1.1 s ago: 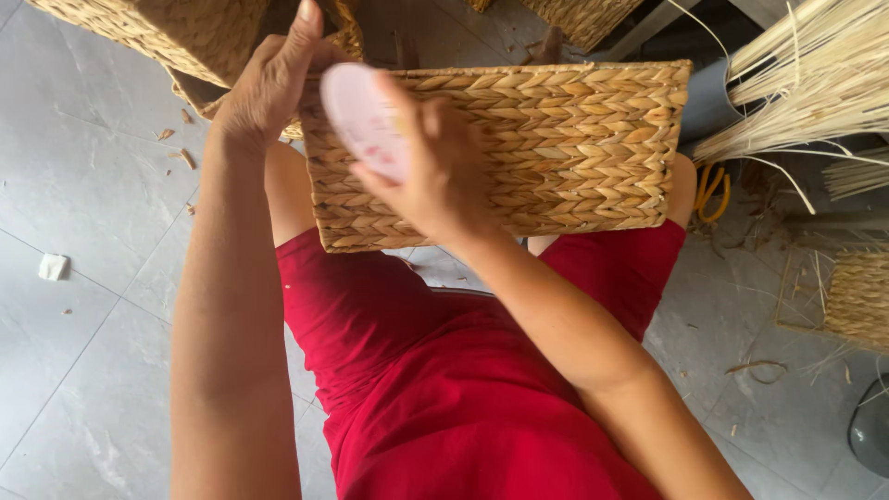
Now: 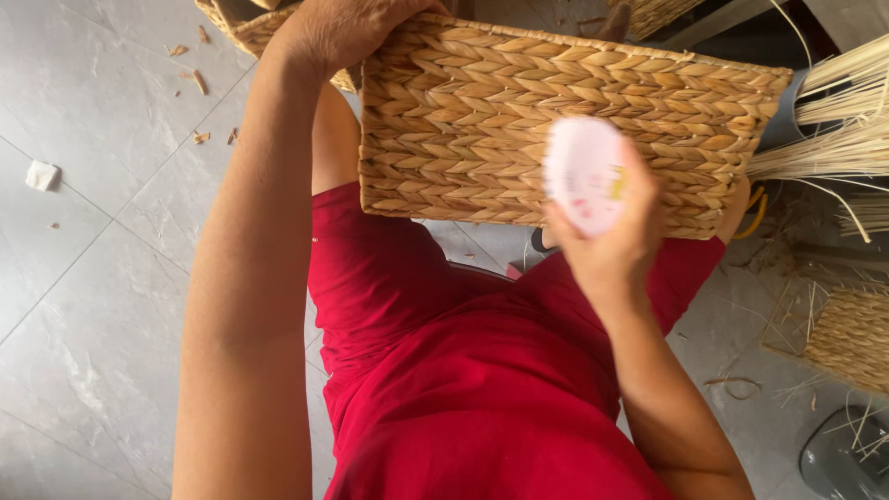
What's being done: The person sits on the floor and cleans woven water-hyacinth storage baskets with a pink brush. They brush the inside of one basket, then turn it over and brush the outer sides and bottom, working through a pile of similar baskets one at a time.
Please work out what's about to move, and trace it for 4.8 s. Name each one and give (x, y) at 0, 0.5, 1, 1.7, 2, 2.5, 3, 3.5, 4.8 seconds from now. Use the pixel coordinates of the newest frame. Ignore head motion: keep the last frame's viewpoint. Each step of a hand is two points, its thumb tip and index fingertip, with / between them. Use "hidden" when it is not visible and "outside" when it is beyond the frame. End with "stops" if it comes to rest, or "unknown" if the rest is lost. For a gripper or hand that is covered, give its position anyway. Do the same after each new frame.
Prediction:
rectangular woven water-hyacinth basket: (563, 128) (557, 126) (559, 132) (504, 136) (491, 131) (610, 150) (627, 191) (650, 192) (640, 207)
pink oval scrub brush: (586, 175) (359, 198) (690, 216) (720, 189) (694, 195) (763, 226) (759, 261) (531, 266) (832, 213)
left hand: outside/(439, 4) outside/(438, 4) (413, 9)/(416, 6) outside (686, 82)/(651, 79) (858, 36)/(754, 57) outside/(498, 56) (550, 71)/(495, 102) (576, 64)/(522, 101)
right hand: (546, 204)/(624, 147) (360, 236)/(363, 159) (640, 230)/(738, 201) (665, 195)/(775, 174) (680, 211)/(737, 185) (775, 235)/(798, 214) (778, 285)/(798, 230) (494, 311)/(608, 248) (749, 217)/outside

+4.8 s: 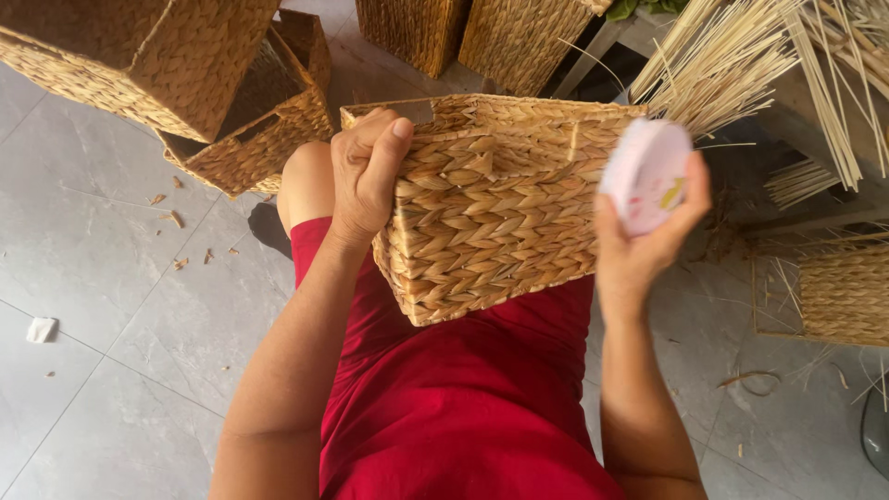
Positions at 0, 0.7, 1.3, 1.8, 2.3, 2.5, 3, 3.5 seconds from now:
pink oval scrub brush: (647, 175) (617, 203) (416, 302) (592, 231) (549, 189) (651, 165) (394, 203) (651, 159)
left hand: (404, 120)/(388, 155) (391, 120)/(377, 155) (373, 116)/(360, 156) (377, 117)/(368, 153) (371, 124)/(361, 159) (387, 120)/(376, 154) (359, 112)/(369, 159) (387, 109)/(383, 150)
right hand: (601, 197)/(690, 163) (582, 225)/(666, 191) (408, 343)/(452, 276) (553, 254)/(634, 218) (522, 217)/(596, 167) (606, 184)/(697, 150) (368, 253)/(436, 166) (607, 179)/(699, 148)

